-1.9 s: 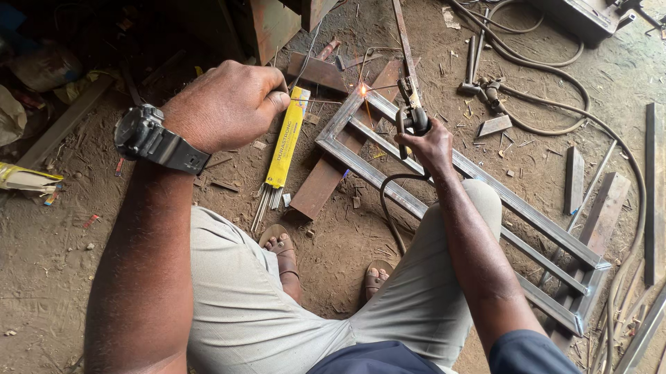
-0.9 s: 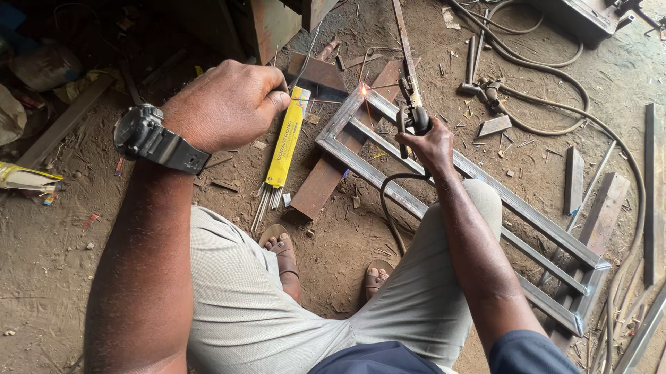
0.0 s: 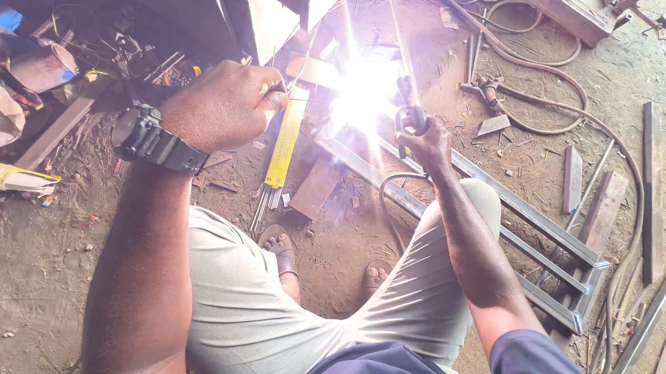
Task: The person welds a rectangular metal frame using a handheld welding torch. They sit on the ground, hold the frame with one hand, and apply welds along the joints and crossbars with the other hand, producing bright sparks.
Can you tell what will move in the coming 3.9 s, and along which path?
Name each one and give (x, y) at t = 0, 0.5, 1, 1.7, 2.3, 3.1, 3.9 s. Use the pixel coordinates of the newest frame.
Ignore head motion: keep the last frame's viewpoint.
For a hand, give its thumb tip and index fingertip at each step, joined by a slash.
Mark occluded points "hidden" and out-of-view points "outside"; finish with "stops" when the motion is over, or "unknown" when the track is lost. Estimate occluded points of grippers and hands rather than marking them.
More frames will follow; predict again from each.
black welding electrode holder: (412, 110) (414, 111) (412, 111) (417, 109) (413, 112) (406, 131) (393, 137)
thin welding rod: (305, 100) (308, 100) (307, 101) (308, 100) (307, 98) (323, 100) hidden
left hand: (285, 96)/(278, 91) (287, 96)/(282, 92) (281, 100)/(274, 102) (283, 97)/(277, 96) (287, 94)/(279, 94) (295, 96)/(286, 100) (324, 58)/(267, 59)
right hand: (399, 137)/(419, 124) (398, 139)/(418, 126) (397, 139)/(416, 124) (399, 138)/(419, 121) (398, 140)/(416, 127) (396, 161)/(415, 140) (385, 172)/(408, 143)

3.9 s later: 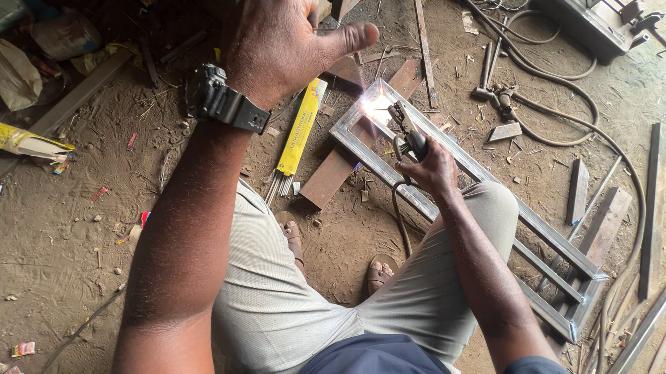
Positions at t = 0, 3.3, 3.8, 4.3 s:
left hand: (365, 42)/(308, 39) (356, 7)/(326, 22) unknown

